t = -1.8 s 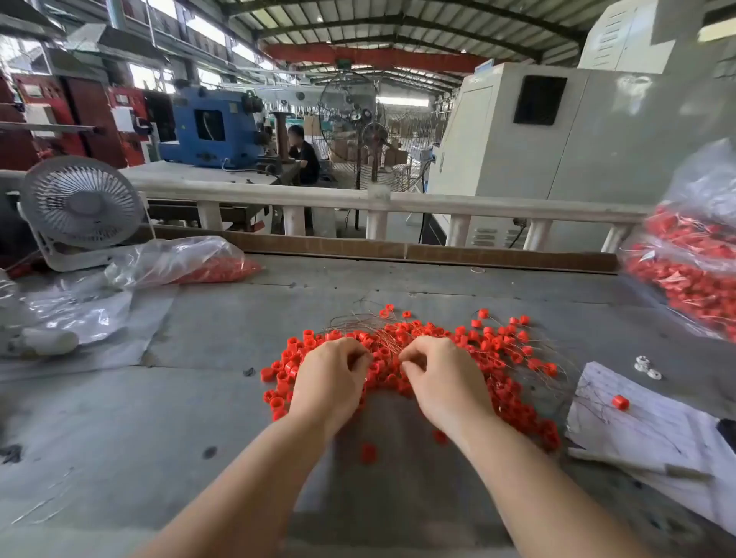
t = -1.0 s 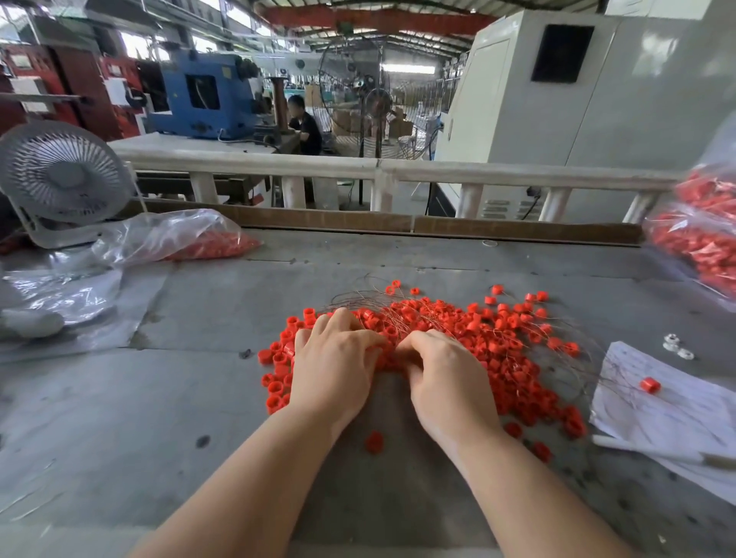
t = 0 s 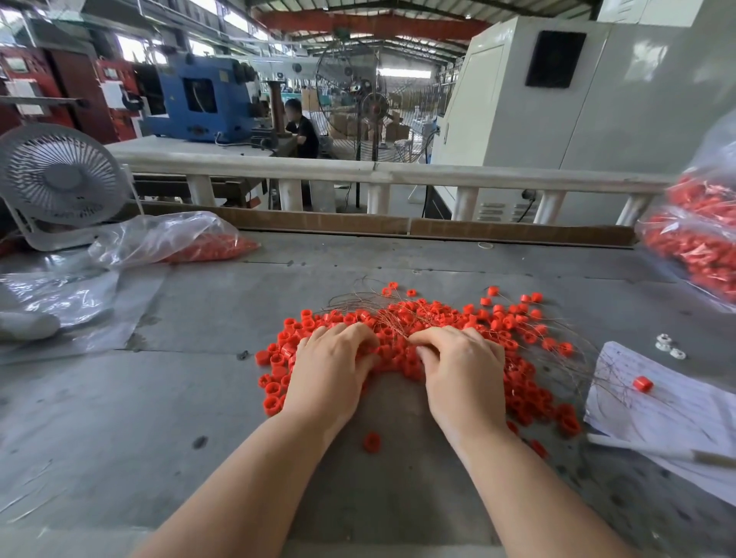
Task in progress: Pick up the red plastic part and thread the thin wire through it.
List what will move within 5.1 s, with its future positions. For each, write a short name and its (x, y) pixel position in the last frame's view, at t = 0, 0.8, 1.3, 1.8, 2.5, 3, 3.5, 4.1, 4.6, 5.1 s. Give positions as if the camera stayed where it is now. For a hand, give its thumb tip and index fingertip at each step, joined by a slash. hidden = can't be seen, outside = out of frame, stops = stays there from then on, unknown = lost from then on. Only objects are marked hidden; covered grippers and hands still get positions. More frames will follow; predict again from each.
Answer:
thin wire: hidden hidden hidden hidden (411, 292) (440, 222) (397, 307) (402, 319) (401, 319) (396, 318)
left hand: (378, 342)/(377, 332) (375, 335)/(377, 329) (391, 344)/(399, 325) (382, 337)/(395, 328) (383, 343)/(387, 335) (370, 337)/(375, 311) (382, 335)/(391, 317) (394, 345)/(401, 320) (393, 341)/(399, 316) (391, 343)/(399, 315)
right hand: (418, 346)/(406, 340) (417, 343)/(417, 328) (401, 344)/(399, 345) (394, 348)/(374, 320) (454, 301)/(450, 297) (477, 290)/(466, 284) (426, 315)/(421, 314) (421, 323)/(409, 319) (420, 325)/(408, 320) (419, 325)/(401, 316)

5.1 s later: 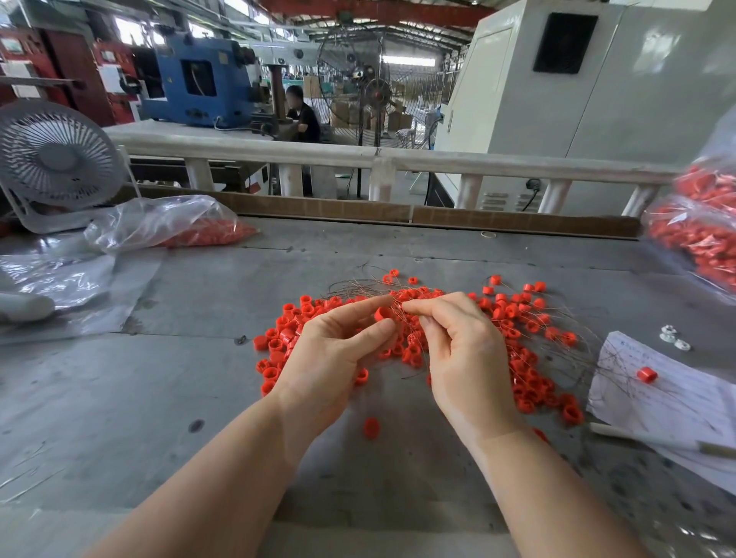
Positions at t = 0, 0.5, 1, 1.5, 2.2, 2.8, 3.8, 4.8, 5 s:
thin wire: (398, 304) (402, 306) (404, 313) stops
right hand: (421, 311)/(403, 302) (419, 311)/(409, 311) (411, 318)/(406, 321) stops

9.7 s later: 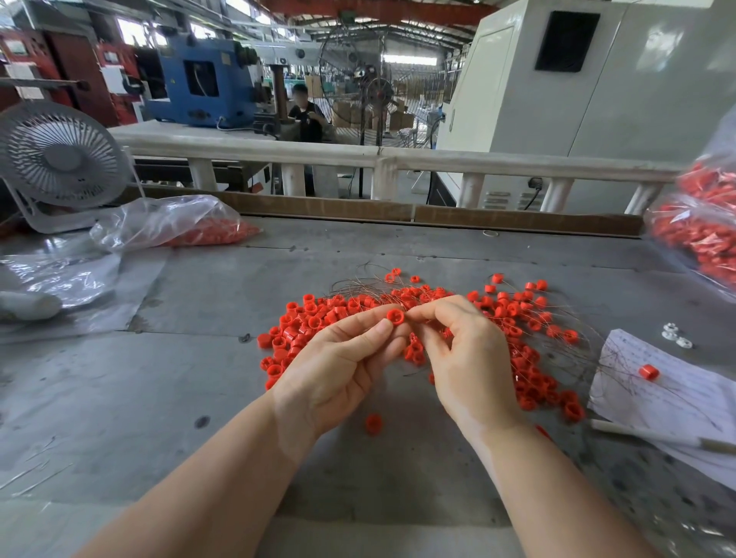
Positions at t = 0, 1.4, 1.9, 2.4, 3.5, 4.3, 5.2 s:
thin wire: (407, 315) (398, 302) (400, 301) (401, 301) (403, 306) (404, 308) hidden
small red plastic insert: (432, 376) (432, 376) (434, 377) (436, 378) (418, 321) (419, 312) (403, 315)
left hand: (392, 329)/(406, 310) (380, 321)/(390, 308) (381, 322)/(391, 307) (381, 321)/(394, 302) (387, 323)/(400, 305) (389, 324)/(402, 305) (394, 325)/(405, 307)
right hand: (417, 318)/(403, 315) (431, 352)/(426, 352) (422, 360)/(421, 356) (428, 351)/(435, 353) (411, 329)/(415, 316) (416, 316)/(420, 317) (407, 316)/(407, 317)

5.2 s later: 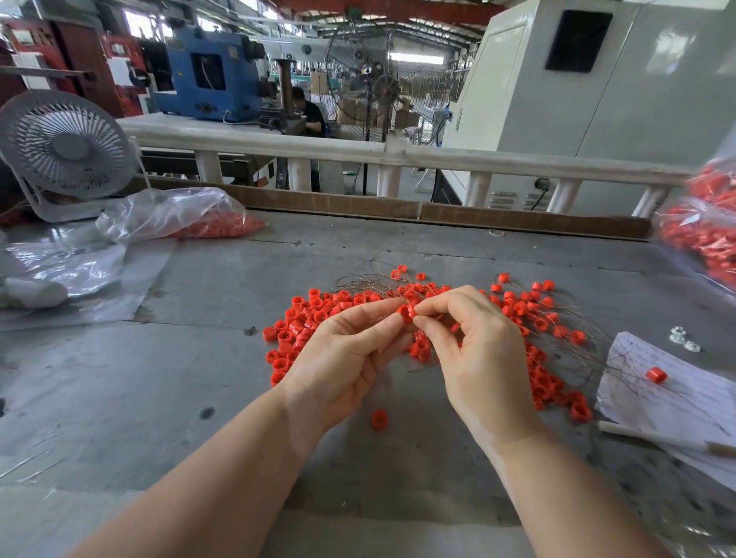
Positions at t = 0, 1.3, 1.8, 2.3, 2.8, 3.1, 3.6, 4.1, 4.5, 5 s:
red plastic cap: (405, 313) (408, 316) (408, 315) (408, 317) (411, 316) (412, 316) (418, 319) (420, 323) (413, 317) (403, 308)
left hand: (403, 321)/(414, 303) (406, 325)/(414, 308) (402, 324)/(415, 309) (405, 327)/(418, 312) (412, 324)/(421, 311) (409, 324)/(421, 309) (398, 336)/(425, 315) (399, 347)/(429, 320) (407, 314)/(418, 320) (400, 309)/(409, 293)
right hand: (416, 312)/(416, 314) (419, 318)/(417, 321) (417, 317)/(414, 322) (417, 317)/(413, 320) (420, 315)/(413, 317) (419, 327)/(415, 319) (425, 324)/(427, 325) (426, 332)/(435, 338) (418, 318)/(417, 326) (427, 302)/(423, 306)

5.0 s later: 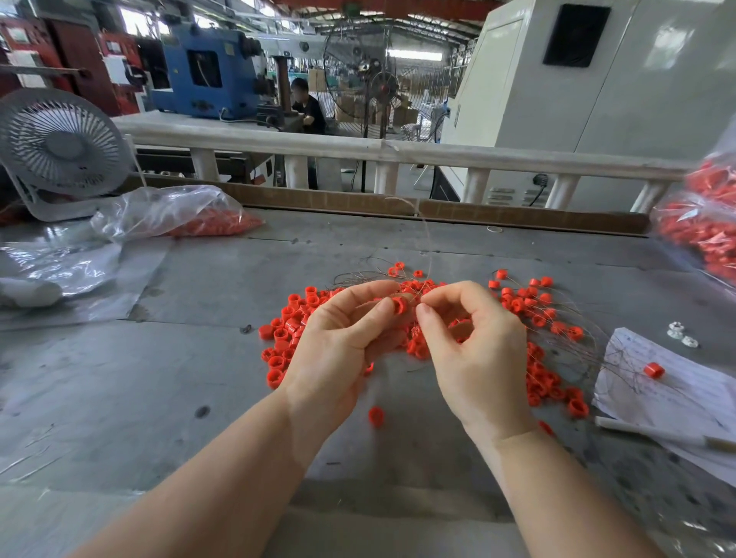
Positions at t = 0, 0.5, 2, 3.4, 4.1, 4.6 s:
red plastic cap: (398, 305) (407, 298) (411, 296) (408, 296) (392, 310) (400, 317)
thin wire: (424, 228) (430, 217) (425, 223) (441, 231) (402, 302) hidden
left hand: (395, 306)/(404, 290) (402, 306)/(418, 285) (408, 303)/(427, 296) (405, 294)/(434, 296) (384, 299)/(380, 293) (394, 307)/(402, 311)
right hand: (422, 299)/(418, 303) (402, 303)/(408, 309) (408, 297)/(425, 315) (405, 299)/(404, 289) (404, 316)/(385, 290) (402, 316)/(394, 306)

